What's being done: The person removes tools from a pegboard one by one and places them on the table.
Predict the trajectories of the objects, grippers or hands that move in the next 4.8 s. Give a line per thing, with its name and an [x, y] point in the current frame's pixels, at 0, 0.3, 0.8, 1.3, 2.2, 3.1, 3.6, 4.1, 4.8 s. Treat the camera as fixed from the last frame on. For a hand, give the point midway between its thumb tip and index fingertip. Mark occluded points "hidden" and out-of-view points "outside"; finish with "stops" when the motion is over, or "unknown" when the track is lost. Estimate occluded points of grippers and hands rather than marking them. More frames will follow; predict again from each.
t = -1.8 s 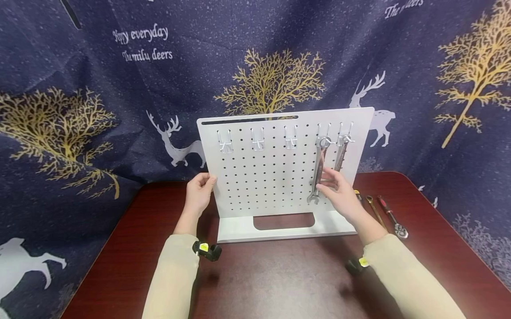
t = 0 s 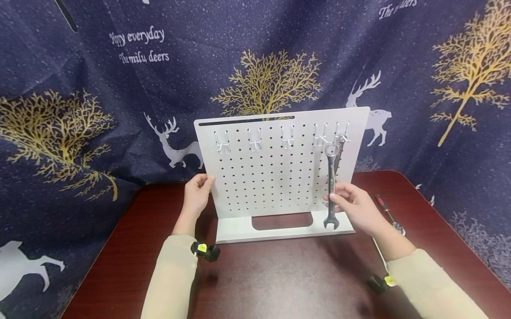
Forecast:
large silver combination wrench: [331, 186] [336, 190] [356, 193] [376, 200] [404, 211] [406, 216] [405, 219] [402, 219] [401, 218]
right hand: [329, 196] [334, 199] [354, 204] [374, 208] [406, 212] [408, 216] [409, 220] [412, 217] [399, 201]

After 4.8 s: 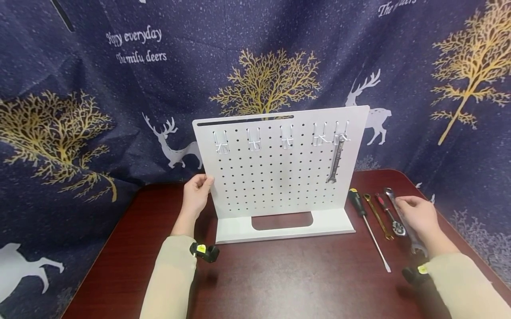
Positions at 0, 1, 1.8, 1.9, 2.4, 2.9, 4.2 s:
small silver combination wrench: [336, 159] [336, 159] [336, 159] [337, 159] [337, 161] [337, 165] [353, 172]
right hand: [399, 200] [362, 178] [341, 162] [339, 161] [335, 162] [333, 177] [347, 195]

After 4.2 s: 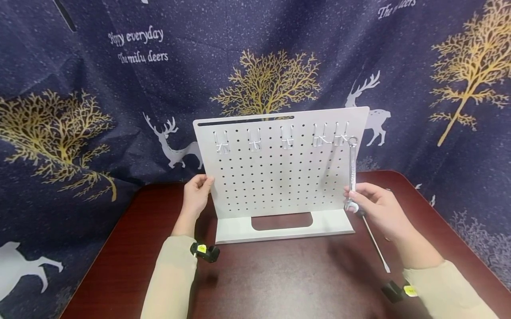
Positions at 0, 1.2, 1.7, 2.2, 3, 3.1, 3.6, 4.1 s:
small silver combination wrench: [353, 173] [396, 188] hidden hidden [409, 210] [412, 211] [414, 212] [415, 214]
right hand: [347, 195] [392, 203] unknown

